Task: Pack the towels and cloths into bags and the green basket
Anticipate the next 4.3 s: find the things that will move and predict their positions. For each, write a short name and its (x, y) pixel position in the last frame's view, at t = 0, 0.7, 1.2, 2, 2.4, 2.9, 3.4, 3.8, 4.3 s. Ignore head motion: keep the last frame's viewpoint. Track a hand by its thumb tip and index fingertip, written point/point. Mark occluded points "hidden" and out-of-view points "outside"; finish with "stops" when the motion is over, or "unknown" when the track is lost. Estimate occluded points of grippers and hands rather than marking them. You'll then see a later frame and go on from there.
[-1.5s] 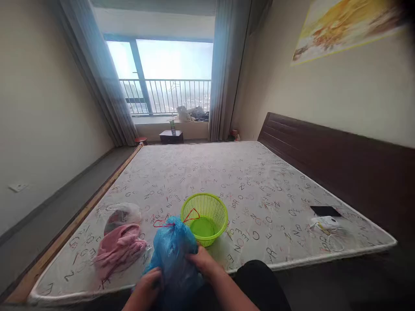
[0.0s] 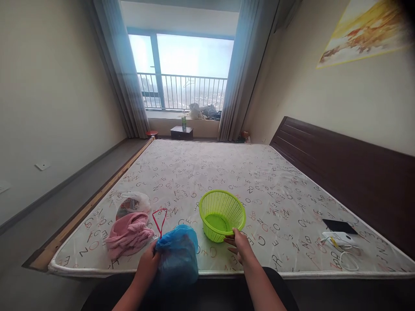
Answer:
blue drawstring plastic bag: (177, 257) (190, 251) (183, 260) (184, 265) (186, 261) (179, 261) (179, 255) (177, 263) (181, 260)
left hand: (163, 244)/(165, 241) (181, 262)/(185, 258) (176, 248)/(181, 250) (178, 253)/(180, 249) (177, 247)/(178, 247) (171, 245)/(171, 248) (165, 237)/(166, 235) (167, 246)/(168, 247) (181, 254)/(179, 259)
right hand: (232, 228)/(230, 231) (178, 265)/(179, 253) (196, 242)/(191, 239) (201, 237)/(199, 241) (216, 231)/(217, 231) (238, 228)/(244, 227) (208, 247)/(207, 232) (189, 256)/(182, 252) (183, 256)/(182, 255)

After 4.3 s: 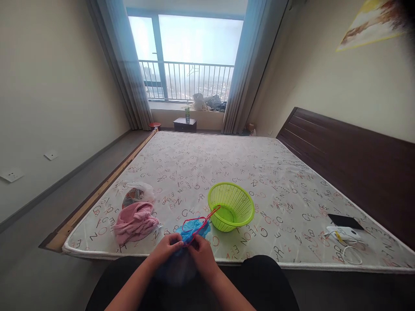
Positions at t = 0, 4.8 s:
blue drawstring plastic bag: (185, 248) (193, 252)
right hand: (186, 244)/(186, 243) (170, 231)/(166, 234)

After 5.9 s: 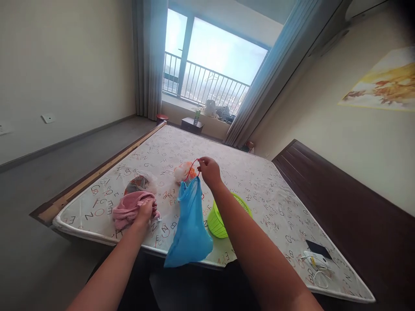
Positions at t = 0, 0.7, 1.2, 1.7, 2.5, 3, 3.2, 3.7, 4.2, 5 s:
blue drawstring plastic bag: (189, 226) (191, 203) (190, 205) (191, 203) (202, 199) stops
pink towel: (133, 210) (135, 204) (119, 207) stops
white shopping bag with orange print: (141, 184) (141, 184) (141, 184) (144, 185) (181, 226) (196, 218) (196, 223) (191, 232) stops
left hand: (159, 199)/(157, 202) (155, 208)/(156, 201) (118, 196)/(116, 196) (150, 192)/(145, 185) (187, 224)/(187, 221) (186, 214)/(185, 213) (195, 224)/(193, 216) (187, 213)/(187, 213) (191, 221)/(193, 220) (196, 228)/(199, 224)
right hand: (201, 160)/(198, 161) (194, 245)/(192, 240) (190, 249)/(191, 239) (191, 246)/(191, 237) (192, 239)/(192, 224) (210, 233)/(208, 231) (207, 237)/(206, 234) (208, 236)/(205, 236) (198, 240)/(197, 231) (208, 237)/(206, 231)

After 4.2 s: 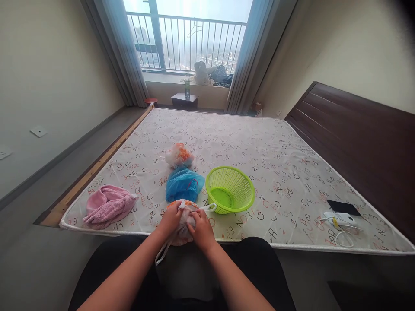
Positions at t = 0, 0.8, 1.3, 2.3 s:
white shopping bag with orange print: (184, 221) (184, 218) (179, 219) (176, 213)
left hand: (182, 207)/(185, 205) (186, 214)/(190, 209) (165, 203)/(170, 199) (161, 196)/(157, 188)
right hand: (191, 224)/(189, 216) (203, 220)/(200, 214) (204, 216)/(202, 214) (200, 216)/(199, 215)

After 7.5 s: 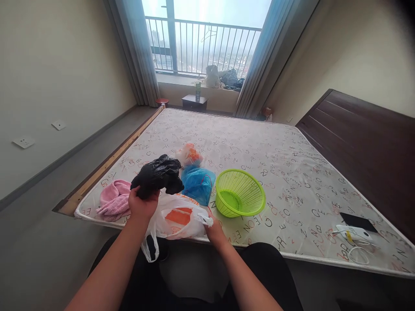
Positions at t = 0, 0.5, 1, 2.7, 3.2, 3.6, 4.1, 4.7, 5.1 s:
white shopping bag with orange print: (179, 218) (179, 218) (179, 216) (182, 202) (179, 220) (184, 237) (179, 221) (186, 231) (180, 210)
black plastic bag: (159, 176) (149, 181) (156, 182) (154, 165) stops
left hand: (141, 186)/(143, 179) (164, 185)/(155, 175) (173, 184)/(162, 168) (157, 217)/(158, 209) (165, 199)/(157, 190) (174, 209)/(171, 209) (165, 197)/(163, 197) (180, 212)/(184, 210) (163, 189)/(161, 186)
right hand: (201, 217)/(196, 211) (201, 217)/(197, 211) (200, 216)/(196, 210) (210, 217)/(206, 207) (206, 214)/(204, 212) (211, 211)/(208, 208) (209, 213)/(209, 208) (190, 235)/(196, 210) (200, 219)/(208, 205)

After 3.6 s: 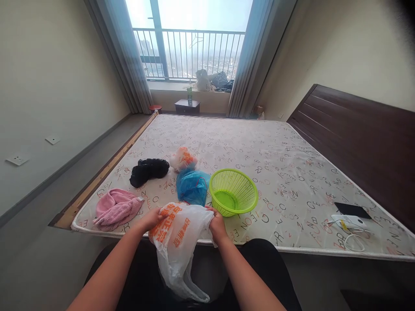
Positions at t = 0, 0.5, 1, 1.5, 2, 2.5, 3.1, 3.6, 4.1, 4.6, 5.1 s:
white shopping bag with orange print: (180, 240) (175, 224) (182, 234) (175, 214) (182, 212) (180, 213) (174, 222) (173, 222) (188, 207) (185, 208) (178, 211)
left hand: (170, 214)/(167, 214) (159, 202)/(159, 203) (175, 215)/(179, 213) (156, 194)/(155, 191) (163, 198)/(165, 195) (162, 200)/(161, 196) (166, 215)/(168, 211) (165, 209)/(167, 205) (159, 195)/(158, 195) (173, 198)/(173, 194) (161, 194)/(162, 192)
right hand: (206, 212)/(203, 209) (205, 214)/(205, 209) (187, 238)/(192, 212) (195, 221)/(204, 206) (180, 244)/(189, 223) (200, 226)/(197, 227) (194, 234)/(200, 206) (195, 227)/(193, 219) (201, 217)/(198, 216) (198, 220)/(195, 218) (194, 223)/(192, 224)

